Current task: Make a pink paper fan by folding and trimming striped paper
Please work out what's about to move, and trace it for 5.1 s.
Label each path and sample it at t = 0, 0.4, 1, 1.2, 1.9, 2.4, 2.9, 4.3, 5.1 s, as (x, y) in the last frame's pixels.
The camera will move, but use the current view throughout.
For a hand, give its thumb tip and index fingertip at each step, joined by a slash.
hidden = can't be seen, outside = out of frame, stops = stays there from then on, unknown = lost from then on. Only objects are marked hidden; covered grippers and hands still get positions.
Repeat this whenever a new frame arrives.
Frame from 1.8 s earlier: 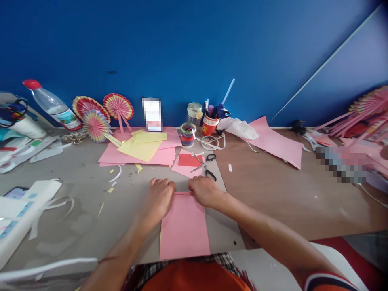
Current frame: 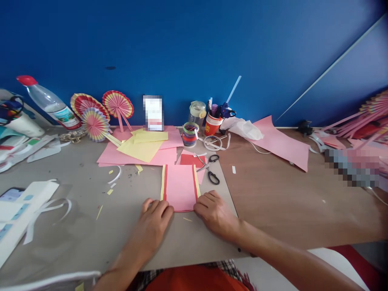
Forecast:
pink paper sheet with red and yellow striped edges: (181, 188) (180, 188) (178, 188) (178, 189) (178, 188) (178, 188) (179, 188) (186, 253) (187, 243)
left hand: (160, 215)/(172, 214) (158, 213)/(167, 216) (161, 209)/(166, 215) (160, 209)/(166, 217) (159, 209)/(161, 215) (160, 208)/(165, 214) (156, 214)/(165, 216) (160, 204)/(157, 207) (162, 209)/(170, 208)
right hand: (199, 207)/(200, 214) (202, 206)/(199, 213) (199, 204)/(200, 205) (199, 204)/(201, 205) (198, 204)/(202, 205) (198, 203)/(198, 203) (202, 209)/(201, 213) (206, 203)/(211, 199) (199, 202)/(193, 201)

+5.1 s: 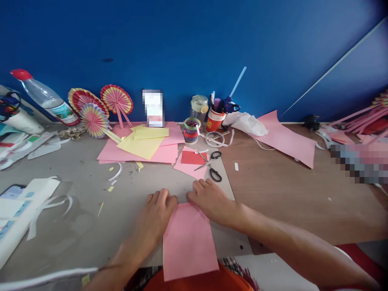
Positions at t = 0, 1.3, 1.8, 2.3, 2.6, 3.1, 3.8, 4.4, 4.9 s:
left hand: (163, 206)/(171, 205) (167, 211)/(174, 207) (163, 205)/(167, 209) (161, 206)/(166, 211) (161, 208)/(165, 213) (161, 212)/(167, 217) (156, 224)/(167, 216) (189, 238)/(185, 205) (179, 237)/(176, 210)
right hand: (200, 199)/(194, 199) (202, 208)/(188, 202) (202, 201)/(199, 201) (207, 203)/(201, 201) (207, 203)/(201, 203) (202, 204)/(202, 210) (207, 212)/(199, 211) (207, 218)/(198, 210) (214, 213)/(200, 210)

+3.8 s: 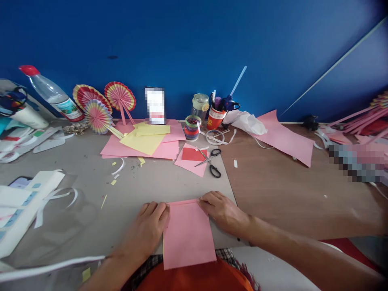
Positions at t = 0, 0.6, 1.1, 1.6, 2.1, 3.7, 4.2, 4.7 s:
pink paper sheet with red and yellow striped edges: (188, 234) (194, 230) (192, 232) (191, 239) (192, 207) (191, 191) stops
white cable: (53, 265) (53, 265) (53, 265) (53, 265) (53, 265) (152, 172) hidden hidden
left hand: (157, 215)/(168, 208) (188, 230)/(185, 199) (178, 229)/(177, 203) (173, 204)/(172, 205) (173, 182)/(175, 185) (150, 172)/(148, 176) unknown
right hand: (206, 206)/(198, 204) (206, 211)/(197, 203) (212, 206)/(199, 204) (209, 193)/(202, 197) (203, 177)/(202, 182) (203, 167)/(201, 169) stops

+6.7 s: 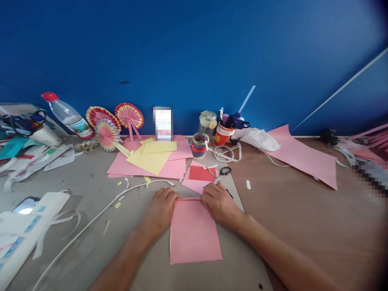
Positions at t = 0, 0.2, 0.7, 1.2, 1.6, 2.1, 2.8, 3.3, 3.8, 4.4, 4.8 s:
left hand: (174, 199)/(177, 204) (175, 200)/(177, 205) (173, 199)/(177, 205) (168, 204)/(175, 209) (168, 205)/(175, 211) (175, 205)/(176, 210) (175, 201)/(177, 202) (174, 202)/(175, 207) stops
right hand: (208, 198)/(206, 205) (207, 198)/(206, 205) (207, 200)/(206, 207) (209, 202)/(208, 208) (212, 203)/(208, 208) (216, 203)/(209, 208) (213, 202)/(208, 205) (214, 201)/(209, 201) (215, 203)/(210, 203) (213, 201)/(210, 203) (212, 203)/(209, 204)

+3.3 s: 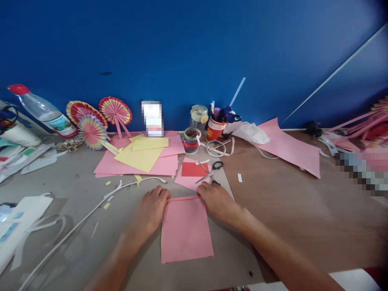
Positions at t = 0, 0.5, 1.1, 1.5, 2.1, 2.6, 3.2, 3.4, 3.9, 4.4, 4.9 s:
pink paper sheet with red and yellow striped edges: (186, 229) (186, 228) (186, 229) (184, 230) (182, 228) (182, 228) (181, 150) (183, 151) (181, 198) stops
left hand: (166, 199)/(167, 204) (165, 200)/(167, 205) (161, 200)/(167, 204) (163, 201)/(167, 204) (165, 199)/(166, 205) (165, 197)/(166, 202) (154, 151)/(156, 154) (154, 183)/(161, 184) (162, 220)/(165, 226) (163, 216)/(165, 223) (161, 216)/(164, 222)
right hand: (206, 196)/(201, 197) (207, 197)/(202, 198) (205, 196)/(202, 198) (204, 198)/(201, 199) (204, 197)/(201, 202) (202, 196)/(197, 200) (218, 144)/(209, 150) (220, 179)/(213, 183) (205, 214)/(204, 222) (206, 214)/(203, 218) (207, 213)/(202, 217)

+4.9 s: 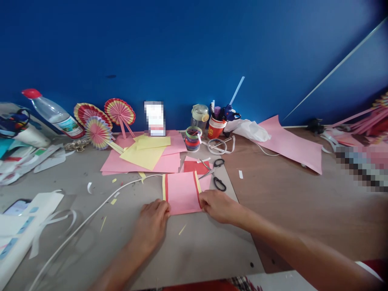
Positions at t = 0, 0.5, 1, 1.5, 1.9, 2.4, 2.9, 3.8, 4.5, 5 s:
right hand: (209, 208)/(204, 212) (209, 215)/(204, 216) (211, 215)/(205, 216) (210, 214)/(206, 215) (209, 212)/(206, 213) (204, 206)/(204, 208) (206, 204)/(206, 209) (210, 209)/(206, 213) (207, 211)/(204, 214) (205, 205)/(205, 213)

